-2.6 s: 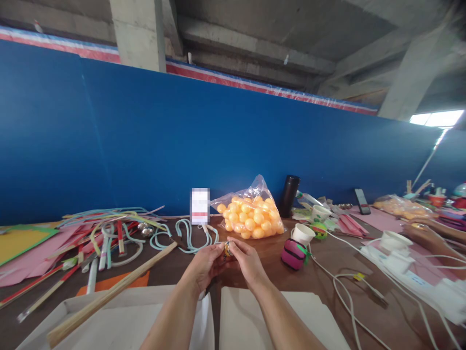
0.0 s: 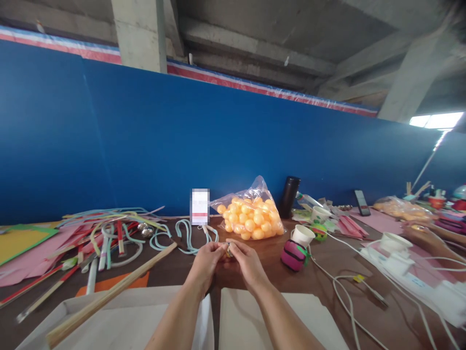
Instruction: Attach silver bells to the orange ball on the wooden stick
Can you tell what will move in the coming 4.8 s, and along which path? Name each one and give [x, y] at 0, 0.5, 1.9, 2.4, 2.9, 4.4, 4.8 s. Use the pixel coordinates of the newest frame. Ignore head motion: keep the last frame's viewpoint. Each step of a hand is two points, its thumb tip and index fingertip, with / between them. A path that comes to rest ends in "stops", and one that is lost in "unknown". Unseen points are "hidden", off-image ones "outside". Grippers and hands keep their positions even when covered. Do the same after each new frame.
hammer with wooden handle: [119, 288] [119, 288] [119, 288] [119, 288] [134, 275] [159, 277] [157, 274]
left hand: [229, 243]/[226, 250] [227, 243]/[225, 251] [227, 242]/[223, 249] [175, 246]/[176, 246] [154, 261]/[153, 262] [183, 265]/[184, 251] [177, 265]/[176, 254]
right hand: [231, 243]/[225, 240] [232, 242]/[226, 239] [232, 242]/[225, 240] [231, 241]/[225, 242] [234, 238]/[226, 244] [228, 242]/[219, 247] [229, 242]/[219, 250]

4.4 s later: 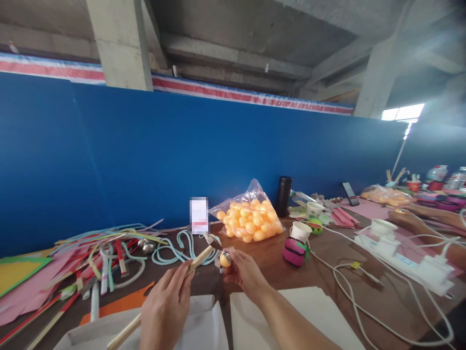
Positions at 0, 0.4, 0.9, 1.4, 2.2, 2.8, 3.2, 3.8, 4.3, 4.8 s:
hammer with wooden handle: [169, 290] [167, 287] [175, 292] [174, 294] [167, 300] [171, 305] [168, 300] [168, 302] [167, 301] [164, 301]
left hand: [189, 276]/[189, 262] [184, 276]/[181, 266] [192, 276]/[189, 275] [194, 280]/[191, 272] [192, 279]/[188, 270] [200, 283]/[199, 274] [197, 282]/[194, 274] [197, 282]/[195, 274] [195, 280]/[192, 272] [194, 279]/[190, 271]

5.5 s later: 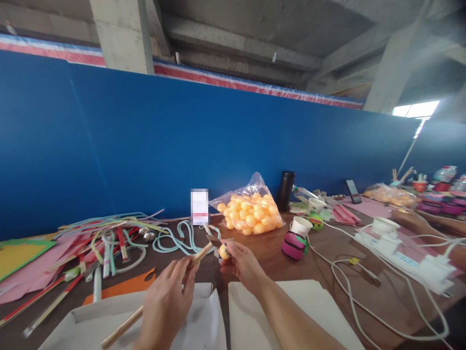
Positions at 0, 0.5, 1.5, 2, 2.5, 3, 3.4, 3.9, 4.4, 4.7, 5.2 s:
orange ball with silver bells: [225, 251] [226, 255] [226, 250] [227, 253] [226, 252] [227, 255] [228, 251] [229, 249] [227, 251] [228, 251] [234, 245]
hammer with wooden handle: [166, 288] [168, 290] [169, 288] [171, 290] [169, 288] [173, 289] [170, 288] [172, 288] [174, 287] [173, 288] [153, 291]
left hand: [196, 269]/[193, 260] [199, 271]/[198, 263] [196, 269]/[193, 259] [200, 271]/[198, 262] [198, 269]/[196, 261] [201, 272]/[200, 264] [197, 269]/[193, 261] [198, 271]/[196, 262] [199, 271]/[198, 262] [198, 271]/[197, 262] [176, 262]/[171, 256]
right hand: [228, 242]/[222, 242] [227, 243]/[222, 242] [231, 241]/[227, 247] [230, 241]/[227, 248] [229, 241]/[227, 250] [228, 242]/[227, 251] [230, 241]/[228, 246] [231, 241]/[229, 244] [229, 241]/[227, 249] [230, 240]/[226, 248] [237, 234]/[234, 242]

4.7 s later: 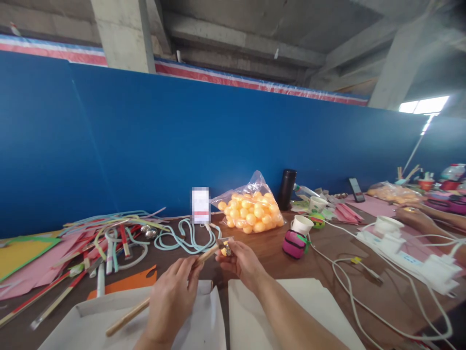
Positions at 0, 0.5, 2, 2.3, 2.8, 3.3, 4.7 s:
orange ball with silver bells: [226, 249] [232, 243] [241, 239] [241, 238] [239, 241] [236, 242] [232, 245]
hammer with wooden handle: [170, 285] [150, 288] [146, 282] stops
left hand: [197, 268]/[196, 260] [175, 260]/[170, 254] [227, 248]/[227, 254] [225, 249]/[225, 254] [224, 248]/[224, 253] [222, 246]/[223, 252] [219, 244]/[218, 243]
right hand: [229, 238]/[225, 245] [236, 232]/[233, 240] [247, 228]/[240, 238] [248, 228]/[240, 237] [244, 229]/[238, 239] [241, 231]/[234, 242] [237, 233]/[230, 243]

